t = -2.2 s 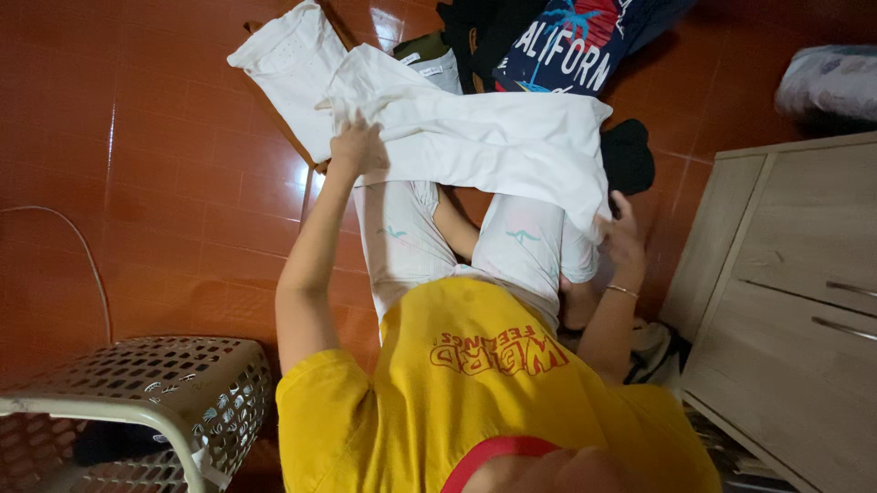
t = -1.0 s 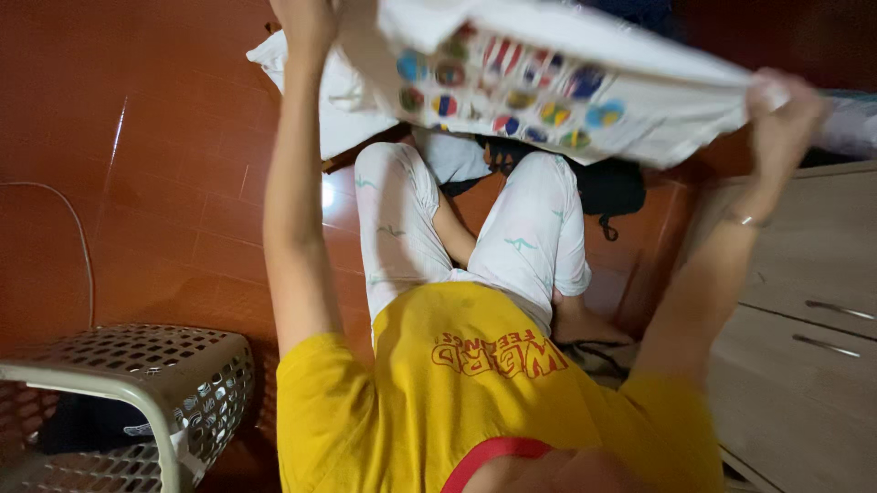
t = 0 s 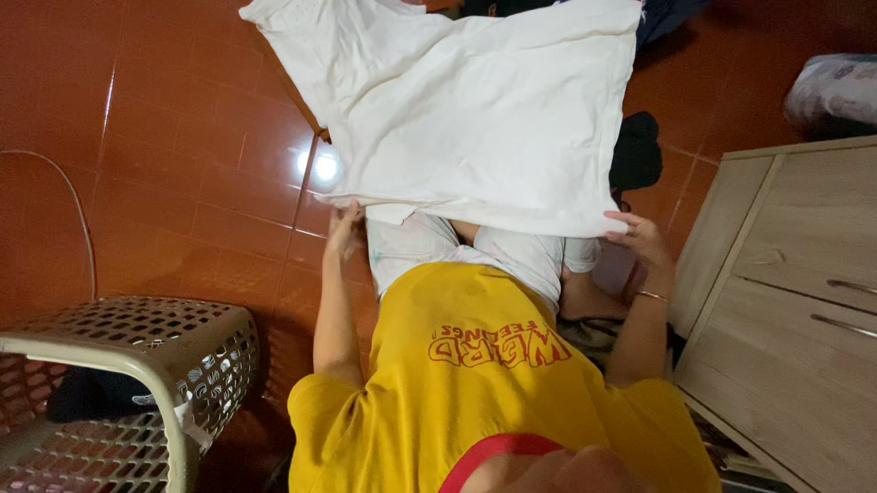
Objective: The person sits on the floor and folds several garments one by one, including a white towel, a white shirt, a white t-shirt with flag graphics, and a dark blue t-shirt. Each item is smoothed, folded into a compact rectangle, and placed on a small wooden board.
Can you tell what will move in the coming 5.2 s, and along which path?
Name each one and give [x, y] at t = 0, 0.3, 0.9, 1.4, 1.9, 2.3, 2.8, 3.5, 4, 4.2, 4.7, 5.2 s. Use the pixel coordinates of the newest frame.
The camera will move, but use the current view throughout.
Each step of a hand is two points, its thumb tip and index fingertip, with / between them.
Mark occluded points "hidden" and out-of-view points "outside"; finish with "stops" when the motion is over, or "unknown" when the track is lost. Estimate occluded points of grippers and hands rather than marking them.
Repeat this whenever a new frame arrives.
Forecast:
white t-shirt with flag graphics: [480, 120] [480, 131] [472, 151] [487, 137] [479, 137] [480, 175] [464, 197] [466, 191] [467, 187] [466, 192] [475, 185] [477, 182]
left hand: [354, 198]/[341, 199] [335, 229]/[327, 221] [316, 94]/[301, 67] outside outside [311, 98]/[316, 86] [323, 147]/[323, 142] [308, 105]/[282, 96] [332, 125]/[301, 114] [345, 152]/[320, 134] [325, 111]/[329, 112] [315, 103]/[328, 101]
right hand: [605, 231]/[606, 214] [657, 228]/[659, 217] [632, 94]/[641, 81] [655, 19]/[656, 25] [690, 25]/[706, 14] [679, 125]/[677, 115] [605, 164]/[611, 157] [615, 167]/[631, 151] [606, 159]/[631, 137] [572, 153]/[595, 131] [612, 117]/[620, 132] [637, 103]/[636, 113]

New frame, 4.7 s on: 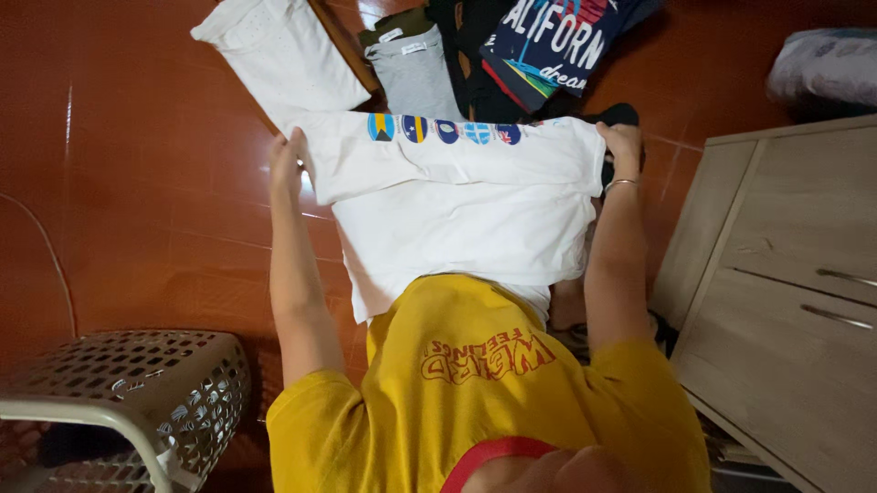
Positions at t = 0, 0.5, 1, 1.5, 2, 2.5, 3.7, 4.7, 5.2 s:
white t-shirt with flag graphics: [455, 192] [457, 189] [448, 194] [436, 207] [442, 210] [439, 200] [443, 182] [450, 206] [457, 202]
left hand: [296, 126]/[301, 126] [285, 118]/[299, 114] [320, 163]/[300, 147] [302, 229]/[293, 215] [339, 313]/[350, 310] [284, 233]/[294, 230] [306, 210]/[313, 213] [332, 155]/[308, 142] [336, 137]/[329, 151]
right hand: [589, 116]/[598, 131] [613, 101]/[612, 110] [537, 168]/[544, 145] [563, 199]/[561, 189] [542, 297]/[545, 280] [602, 232]/[601, 229] [575, 188]/[585, 191] [529, 210]/[534, 188] [562, 170]/[561, 173]

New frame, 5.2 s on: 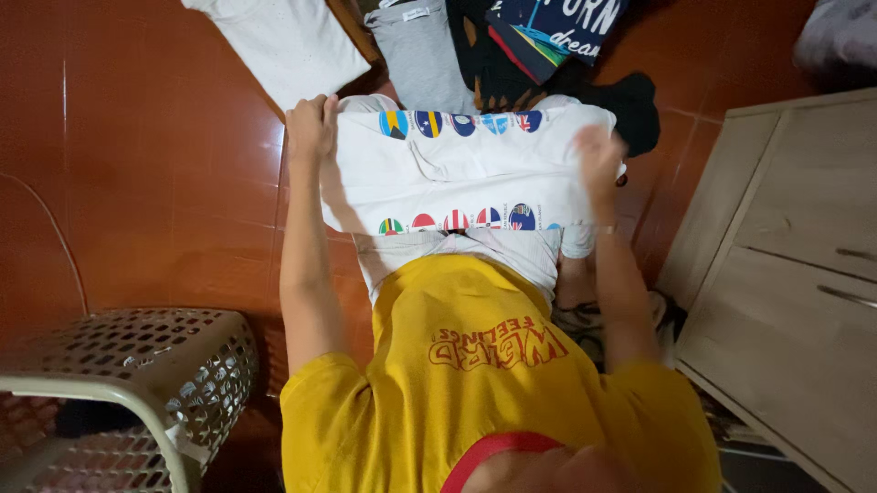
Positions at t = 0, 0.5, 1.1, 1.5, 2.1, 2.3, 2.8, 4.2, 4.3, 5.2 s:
left hand: [338, 96]/[331, 112] [371, 104]/[356, 110] [327, 146]/[316, 138] [309, 204]/[313, 190] [331, 216]/[321, 186] [325, 202]/[323, 192] [323, 156]/[324, 159] [322, 155]/[329, 146] [319, 162]/[336, 155] [378, 148]/[367, 133]
right hand: [578, 135]/[576, 138] [633, 98]/[644, 102] [431, 156]/[433, 137] [402, 188]/[391, 175] [404, 213]/[397, 193] [427, 209]/[426, 192] [567, 200]/[564, 183] [593, 146]/[612, 136] [583, 149]/[614, 136] [376, 133]/[370, 108]

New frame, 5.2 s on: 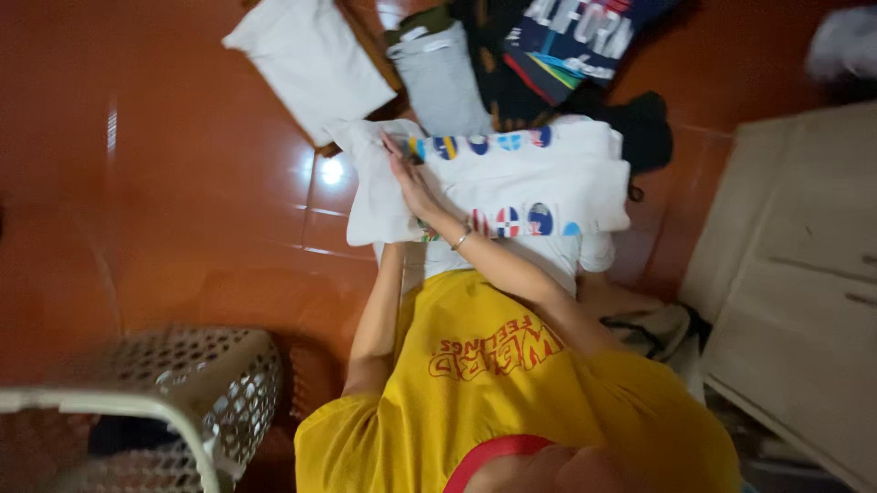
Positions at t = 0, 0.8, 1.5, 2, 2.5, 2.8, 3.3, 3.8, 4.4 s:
white t-shirt with flag graphics: [486, 182] [603, 175] [591, 178] [590, 178] [581, 185] [577, 183] [434, 138] [394, 199] [404, 200]
left hand: [396, 172]/[386, 159] [650, 191]/[655, 152] [567, 237]/[586, 219] [569, 240]/[580, 210] [536, 158]/[540, 155] [544, 162]/[545, 144] [337, 216]/[321, 191] [369, 281]/[377, 276] [365, 200]/[366, 193]
right hand: [394, 157]/[388, 135] [663, 172]/[643, 162] [676, 205]/[696, 190] [611, 144]/[626, 125] [661, 220]/[668, 219] [594, 231]/[573, 223] [465, 183]/[464, 151] [428, 213]/[418, 197] [441, 152]/[440, 150]

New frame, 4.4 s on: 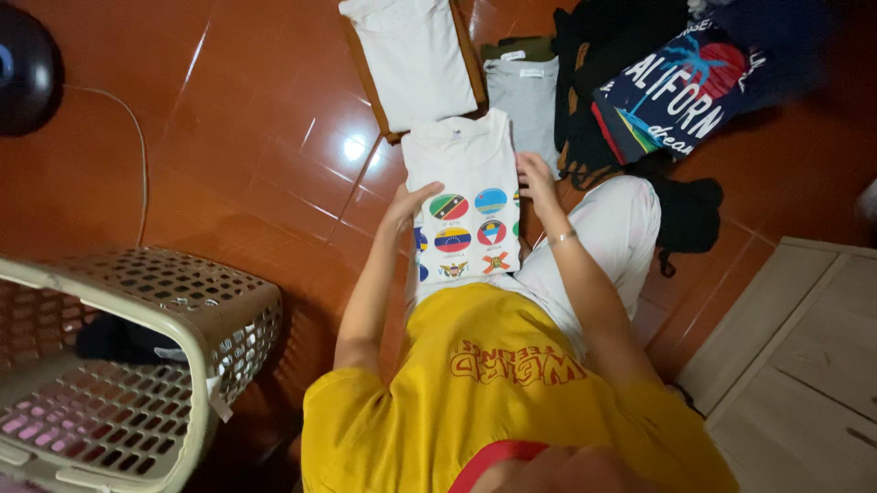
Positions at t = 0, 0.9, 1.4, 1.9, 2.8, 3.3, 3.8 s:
white t-shirt with flag graphics: [463, 199] [466, 172] [462, 170] [461, 163] [461, 163] [461, 163] [429, 248]
folded plain white shirt: [414, 58] [414, 58] [414, 58] [412, 31] [410, 19] outside [459, 171]
left hand: [437, 187]/[436, 181] [414, 101]/[413, 115] [401, 108]/[403, 117] [381, 82]/[379, 88] [407, 29]/[408, 38] outside [445, 207]/[433, 186]
right hand: [518, 165]/[516, 163] [499, 93]/[492, 98] [495, 84]/[505, 72] [442, 35]/[451, 34] [432, 27]/[439, 12] outside [495, 203]/[498, 176]

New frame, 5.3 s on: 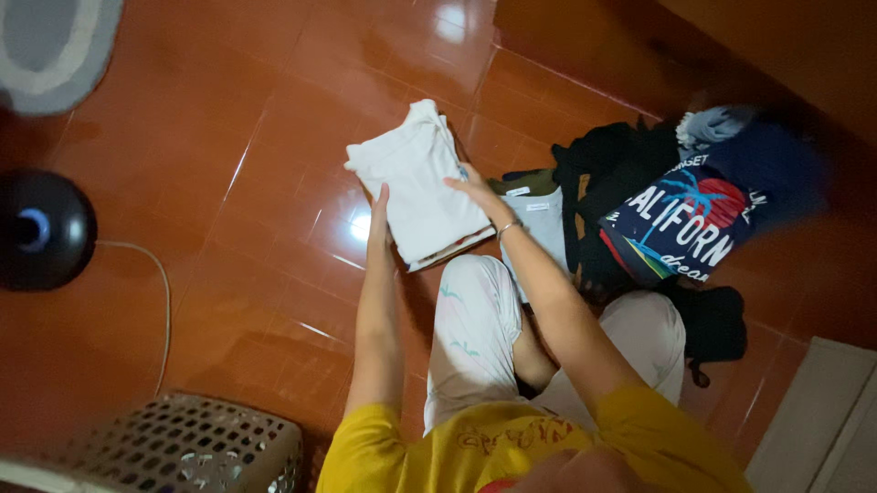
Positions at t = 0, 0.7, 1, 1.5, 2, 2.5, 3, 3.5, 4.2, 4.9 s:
white t-shirt with flag graphics: [452, 252] [457, 201] [457, 201] [457, 201] [457, 201] [457, 201] [457, 201] hidden hidden hidden
folded plain white shirt: [418, 185] [468, 199] [478, 200] [449, 296] stops
navy California print t-shirt: [685, 219] [685, 219] [662, 204] [670, 193] [534, 373] [546, 421] [558, 367] [549, 313] [535, 322] [534, 304]
left hand: [390, 179]/[386, 170] [462, 229]/[443, 205] [473, 248]/[452, 221] [500, 275]/[495, 259] [491, 333]/[510, 311] [523, 417]/[528, 376] [477, 366]/[479, 343] [405, 390]/[410, 362] [441, 315]/[429, 306] [428, 279]/[420, 274]
right hand: [439, 180]/[444, 160] [603, 212]/[629, 201] [689, 233]/[732, 237] [701, 217]/[691, 196] [635, 459]/[603, 432] [584, 479]/[564, 457] [658, 394]/[651, 377] [688, 412]/[700, 398] [683, 346]/[690, 348] [685, 348]/[690, 342]

